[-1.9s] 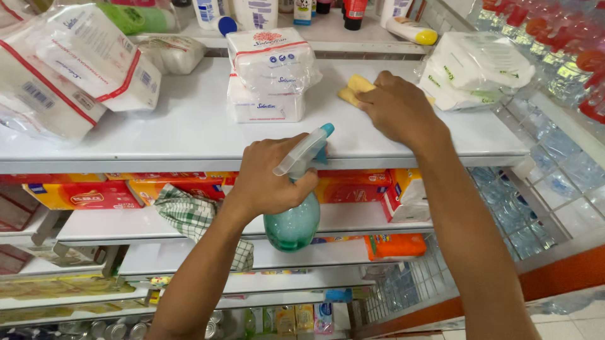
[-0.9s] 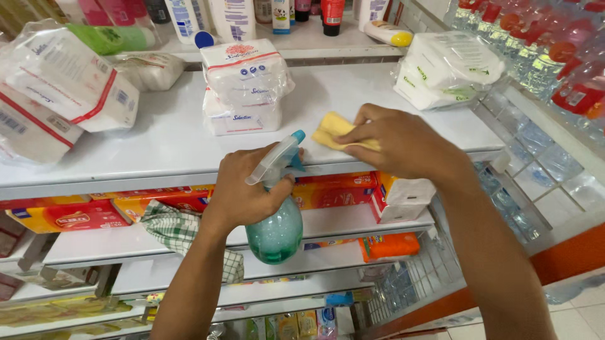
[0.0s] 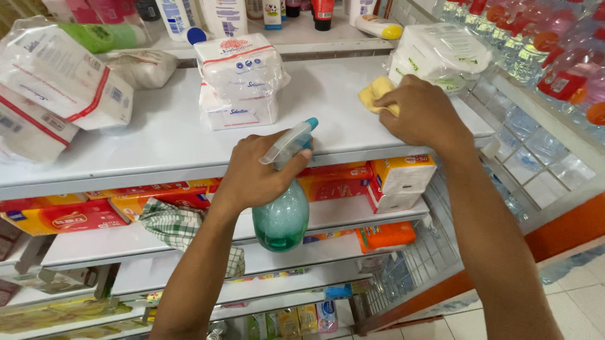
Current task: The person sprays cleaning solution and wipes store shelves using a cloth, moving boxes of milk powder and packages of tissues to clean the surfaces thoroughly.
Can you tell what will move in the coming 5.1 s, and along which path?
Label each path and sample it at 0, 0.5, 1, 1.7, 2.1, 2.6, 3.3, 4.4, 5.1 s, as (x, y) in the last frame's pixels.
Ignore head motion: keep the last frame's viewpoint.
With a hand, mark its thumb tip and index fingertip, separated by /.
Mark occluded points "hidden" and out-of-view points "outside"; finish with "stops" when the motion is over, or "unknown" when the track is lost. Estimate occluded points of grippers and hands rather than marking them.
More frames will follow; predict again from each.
teal spray bottle: (282, 208) (302, 202) (333, 199) (334, 203) (346, 190) (351, 193) (352, 179) (360, 173) (362, 166)
yellow cloth: (378, 95) (437, 107) (460, 108) (448, 104) (385, 118) (399, 120) (400, 119) (370, 71) (408, 68)
stack of white tissue packs with green print: (440, 57) (440, 57) (440, 57) (440, 57) (440, 57) (415, 53) (311, 62) stops
left hand: (307, 152)/(306, 150) (324, 162)/(326, 148) (359, 161)/(359, 143) (358, 162)/(359, 142) (377, 158)/(385, 125) (380, 157)/(388, 118) (373, 133)/(376, 113) (381, 100)/(380, 114) (380, 88)/(379, 117)
right hand: (382, 113)/(376, 104) (439, 128)/(438, 117) (460, 129)/(458, 122) (445, 121)/(444, 115) (404, 98)/(397, 74) (419, 87)/(434, 46) (389, 132)/(389, 111) (376, 100)/(380, 93) (407, 81)/(405, 71)

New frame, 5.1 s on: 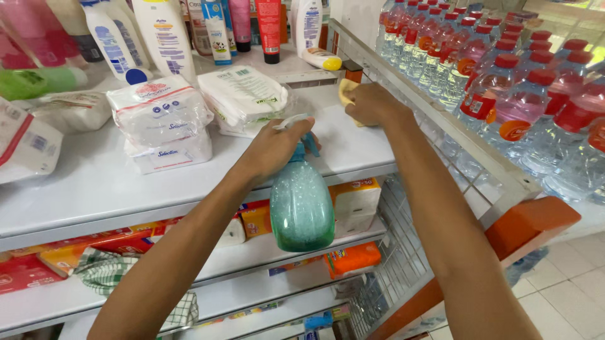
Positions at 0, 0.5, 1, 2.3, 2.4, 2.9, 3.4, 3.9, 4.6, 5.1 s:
teal spray bottle: (302, 196) (305, 196) (305, 194) (269, 221) (276, 218) stops
yellow cloth: (348, 96) (306, 103) (343, 116) (315, 115) (327, 105) (310, 113) (348, 108) (332, 130) (369, 121) (366, 118)
left hand: (309, 121)/(314, 147) (309, 120)/(315, 139) (310, 118)/(317, 139) (291, 150)/(295, 163) (291, 153)/(296, 162) (290, 152)/(292, 164) (288, 154)/(288, 162) (291, 155)/(294, 154) (295, 158)/(291, 145) (296, 159)/(290, 162)
right hand: (348, 109)/(346, 99) (313, 116)/(308, 109) (341, 120)/(338, 109) (322, 126)/(317, 119) (333, 114)/(331, 110) (326, 133)/(310, 126) (340, 113)/(345, 103) (346, 141)/(333, 122) (372, 123)/(372, 97) (381, 118)/(384, 108)

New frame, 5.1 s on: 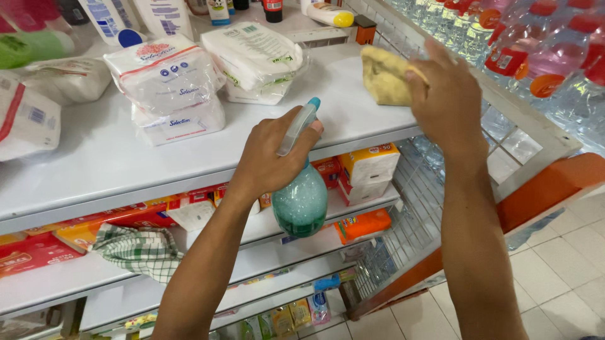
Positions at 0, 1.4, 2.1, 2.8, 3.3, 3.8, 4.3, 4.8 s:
teal spray bottle: (300, 191) (290, 193) (189, 257) (48, 295) (97, 281) (45, 306) (87, 296) (248, 257)
yellow cloth: (389, 78) (364, 117) (265, 139) (62, 178) (204, 155) (61, 179) (48, 188) (253, 149)
left hand: (321, 126)/(312, 130) (309, 124)/(309, 133) (188, 200)/(192, 174) (29, 252)/(1, 214) (86, 243)/(79, 205) (32, 267)/outside (70, 262)/(25, 228) (251, 226)/(244, 201)
right hand: (407, 78)/(409, 66) (381, 130)/(368, 112) (266, 166)/(260, 142) (66, 215)/(46, 183) (216, 175)/(202, 150) (48, 218)/(36, 181) (67, 217)/(25, 188) (264, 179)/(242, 156)

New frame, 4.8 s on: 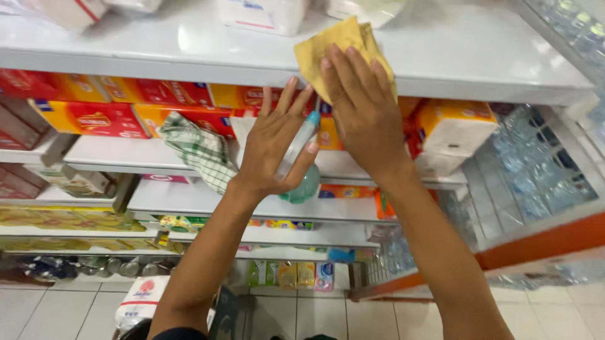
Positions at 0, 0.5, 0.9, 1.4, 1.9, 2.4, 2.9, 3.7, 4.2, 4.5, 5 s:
teal spray bottle: (301, 172) (387, 174) (389, 173) (347, 179) (212, 175) (107, 156) (15, 157) outside (9, 142) (9, 141) outside
yellow cloth: (340, 59) (519, 66) (520, 69) (408, 73) (272, 63) (127, 52) (24, 64) outside outside outside outside
white tissue pack with red stripe: (66, 13) (66, 13) (66, 13) (66, 13) (66, 13) (66, 13) (66, 13) (66, 13) outside outside outside
left hand: (313, 142)/(313, 114) (414, 143)/(416, 110) (409, 138)/(417, 103) (354, 137)/(351, 93) (206, 129)/(183, 88) (80, 112)/(42, 69) outside outside outside outside outside
right hand: (339, 99)/(328, 61) (482, 100)/(518, 58) (495, 101)/(512, 65) (374, 111)/(386, 72) (241, 93)/(225, 65) (106, 100)/(73, 70) outside outside (20, 15)/outside outside outside

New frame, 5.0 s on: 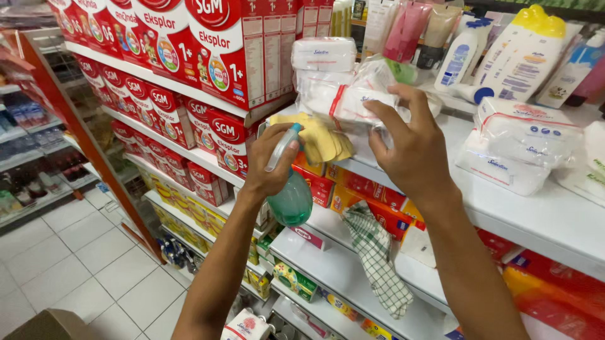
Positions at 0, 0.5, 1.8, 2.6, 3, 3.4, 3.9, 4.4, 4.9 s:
teal spray bottle: (289, 191) (300, 154) (307, 173) (290, 178) (308, 183) (302, 197) (265, 194) (280, 205) (358, 244)
yellow cloth: (316, 139) (325, 93) (349, 118) (322, 127) (342, 134) (333, 144) (288, 119) (304, 122) (407, 166)
white tissue pack with red stripe: (359, 108) (336, 46) (329, 28) (329, 28) (329, 28) (329, 28) hidden hidden hidden
white tissue pack with red stripe: (374, 74) hidden (375, 84) (383, 129) (382, 120) stops
left hand: (293, 143)/(298, 138) (283, 102)/(296, 96) (310, 121)/(320, 120) (278, 130)/(295, 114) (301, 138)/(318, 127) (296, 154)/(314, 151) (254, 147)/(252, 121) (281, 168)/(289, 160) (367, 217)/(375, 208)
right hand: (371, 135)/(370, 105) (366, 71)/(372, 63) (383, 121)/(397, 86) (419, 142)/(409, 120) (390, 143)/(402, 118) (339, 164)/(347, 131) (276, 148)/(286, 118) (299, 159)/(292, 131) (397, 206)/(391, 173)

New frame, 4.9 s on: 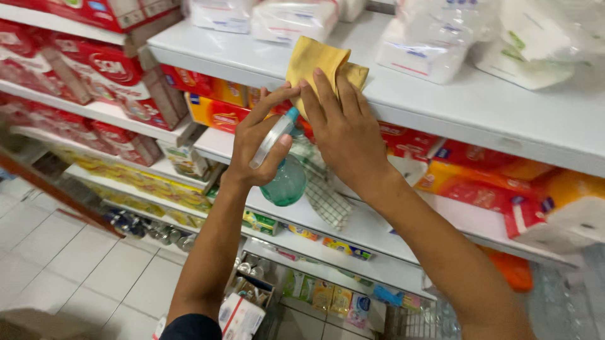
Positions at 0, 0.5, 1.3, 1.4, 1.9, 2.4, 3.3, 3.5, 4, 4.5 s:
teal spray bottle: (283, 171) (439, 229) (386, 259) (388, 259) (383, 258) (376, 259) (350, 263) (339, 257) (364, 259) (358, 260)
yellow cloth: (323, 71) (553, 134) (446, 217) (440, 215) (458, 222) (427, 209) (440, 218) (400, 200) (419, 210) (432, 217)
left hand: (286, 139)/(296, 127) (476, 200)/(481, 195) (405, 231)/(405, 217) (403, 230)/(406, 215) (401, 231)/(403, 216) (404, 238)/(402, 229) (377, 214)/(367, 222) (356, 212)/(350, 217) (386, 225)/(385, 214) (375, 228)/(376, 222)
right hand: (320, 121)/(306, 82) (526, 178)/(546, 135) (411, 241)/(441, 213) (406, 234)/(432, 209) (450, 240)/(454, 220) (431, 232)/(436, 213) (425, 231)/(439, 214) (379, 219)/(393, 200) (425, 234)/(420, 212) (425, 233)/(429, 216)

